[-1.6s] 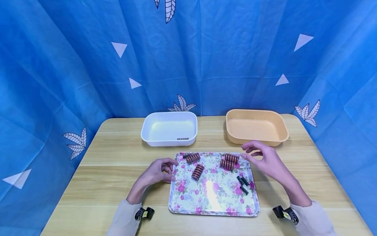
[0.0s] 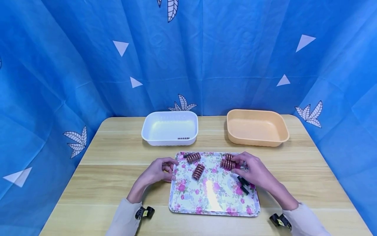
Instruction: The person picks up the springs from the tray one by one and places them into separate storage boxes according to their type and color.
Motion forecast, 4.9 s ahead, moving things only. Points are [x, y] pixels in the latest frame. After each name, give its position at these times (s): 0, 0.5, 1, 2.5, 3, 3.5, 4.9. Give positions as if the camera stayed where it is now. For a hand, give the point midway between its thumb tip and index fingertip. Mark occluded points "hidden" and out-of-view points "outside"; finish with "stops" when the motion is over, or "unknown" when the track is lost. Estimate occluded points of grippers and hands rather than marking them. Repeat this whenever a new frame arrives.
large brown coil spring: [227, 165] [228, 165] [228, 166] [228, 158] [227, 154] [224, 148] [197, 129]
right hand: [230, 166] [228, 168] [227, 169] [229, 160] [229, 155] [225, 149] [198, 129]

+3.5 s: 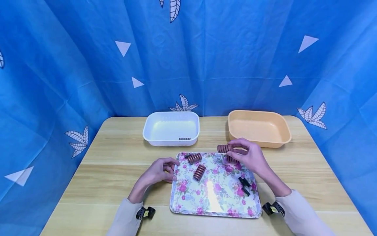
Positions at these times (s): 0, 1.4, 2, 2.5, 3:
large brown coil spring: [225, 149] [199, 129] [189, 129] [180, 132] [178, 134]
right hand: [226, 149] [199, 130] [188, 128] [180, 130] [177, 132]

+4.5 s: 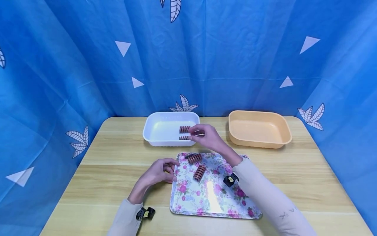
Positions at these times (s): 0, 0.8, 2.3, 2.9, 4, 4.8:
right hand: [186, 135] [197, 147] [221, 167] [228, 173] [239, 182] [242, 187]

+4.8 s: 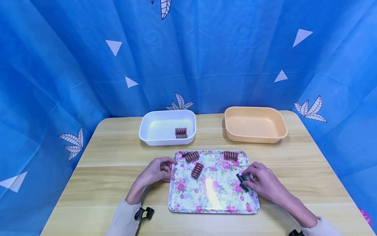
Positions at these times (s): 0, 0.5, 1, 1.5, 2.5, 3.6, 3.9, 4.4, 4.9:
small dark green spring: [244, 178] [246, 178] [245, 177] [244, 170] [245, 154] [252, 124] [254, 119] [258, 107] [258, 113]
right hand: [241, 180] [240, 180] [240, 178] [241, 173] [244, 157] [250, 126] [253, 120] [257, 109] [256, 115]

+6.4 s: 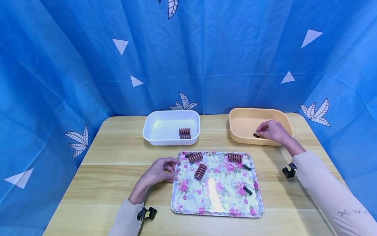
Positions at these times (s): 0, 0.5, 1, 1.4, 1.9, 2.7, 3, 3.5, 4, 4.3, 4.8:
right hand: [255, 133] [258, 128] [262, 127] [261, 131] [259, 138] [253, 145] [248, 148] [242, 154] [238, 156] [236, 157] [235, 159]

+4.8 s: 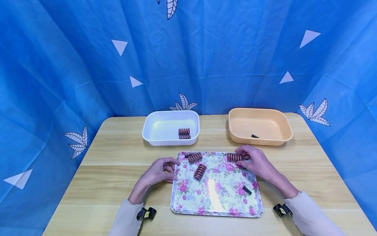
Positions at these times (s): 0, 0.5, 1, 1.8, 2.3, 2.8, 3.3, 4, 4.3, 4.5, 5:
large brown coil spring: [234, 157] [235, 157] [237, 155] [238, 150] [235, 145] [230, 137] [222, 133] [207, 128] [199, 127] [195, 126] [190, 124]
right hand: [234, 159] [236, 159] [238, 157] [239, 152] [236, 147] [230, 139] [223, 135] [208, 130] [199, 129] [195, 128] [190, 126]

